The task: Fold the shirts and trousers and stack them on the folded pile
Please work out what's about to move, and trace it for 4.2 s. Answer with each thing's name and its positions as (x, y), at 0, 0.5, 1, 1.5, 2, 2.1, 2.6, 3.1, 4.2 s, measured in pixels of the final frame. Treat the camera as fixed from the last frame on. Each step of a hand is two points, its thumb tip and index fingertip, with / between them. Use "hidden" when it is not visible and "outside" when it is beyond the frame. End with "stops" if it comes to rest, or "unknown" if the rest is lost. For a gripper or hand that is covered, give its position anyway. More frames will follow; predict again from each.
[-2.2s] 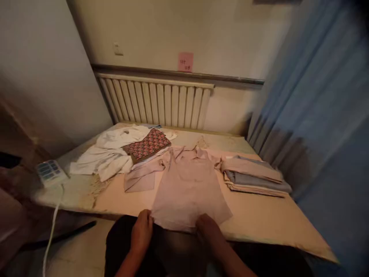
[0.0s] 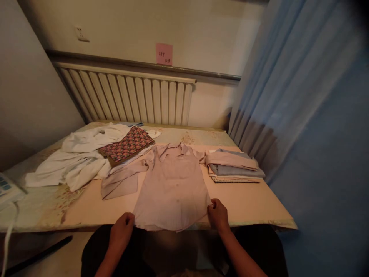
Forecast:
left hand: (132, 217)/(133, 221) (132, 217)/(134, 219) (131, 219)/(133, 218) (131, 221)/(132, 219) (133, 218)/(134, 217) (143, 219)/(144, 216) (182, 235)/(187, 224) (179, 226)/(181, 227) (172, 226)/(177, 227)
right hand: (213, 205)/(210, 203) (216, 204)/(212, 208) (220, 208)/(215, 204) (221, 210)/(215, 207) (221, 211)/(217, 210) (222, 211)/(217, 210) (221, 210)/(217, 209) (222, 210)/(216, 209) (191, 228)/(183, 220)

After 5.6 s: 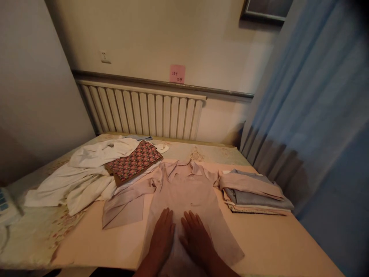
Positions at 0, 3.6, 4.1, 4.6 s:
pale pink long-sleeved shirt: (183, 210) hidden (183, 199) (181, 197)

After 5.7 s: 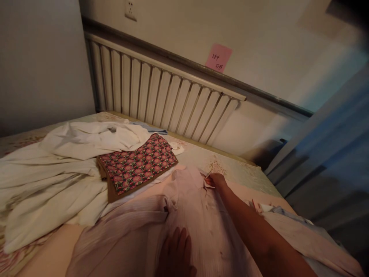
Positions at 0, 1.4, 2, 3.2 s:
pale pink long-sleeved shirt: (199, 232) (199, 234) (205, 251) (209, 263)
left hand: (185, 264)/(190, 238) (185, 266)/(191, 239) (187, 260)/(190, 238) (180, 245)/(182, 232)

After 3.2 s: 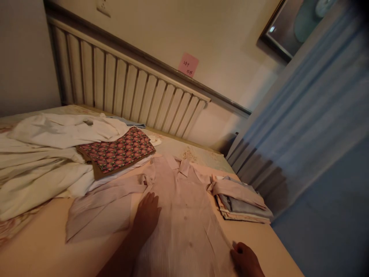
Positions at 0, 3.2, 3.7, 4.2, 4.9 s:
pale pink long-sleeved shirt: (178, 215) (164, 222) (173, 218) (172, 219) (172, 216)
right hand: (235, 250)/(237, 256) (174, 158)/(172, 162) unknown

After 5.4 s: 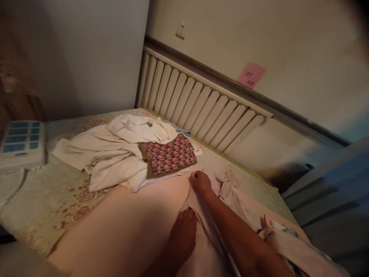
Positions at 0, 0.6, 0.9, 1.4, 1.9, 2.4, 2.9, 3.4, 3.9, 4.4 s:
pale pink long-sleeved shirt: (208, 242) (207, 241) (211, 243) (216, 255) (216, 259) stops
right hand: (193, 177)/(195, 178) (195, 171)/(197, 170) (203, 174)/(203, 171) (235, 265)/(235, 255) outside outside outside outside outside (261, 271)/outside

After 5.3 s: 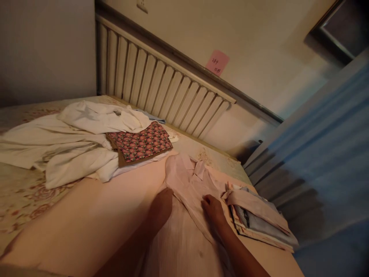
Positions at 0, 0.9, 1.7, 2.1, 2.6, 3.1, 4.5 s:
pale pink long-sleeved shirt: (189, 219) (183, 207) (184, 213) (189, 220) (189, 222) (190, 222) (188, 220)
left hand: (169, 195)/(174, 198) (166, 195)/(171, 186) (165, 191)/(170, 185) (167, 191)/(173, 185) (172, 197)/(176, 194) stops
right hand: (206, 202)/(204, 203) (174, 158)/(176, 157) (179, 171)/(178, 170) (238, 238)/(235, 235) (257, 265)/(255, 255) (261, 262)/(264, 268) (210, 201)/(209, 195)

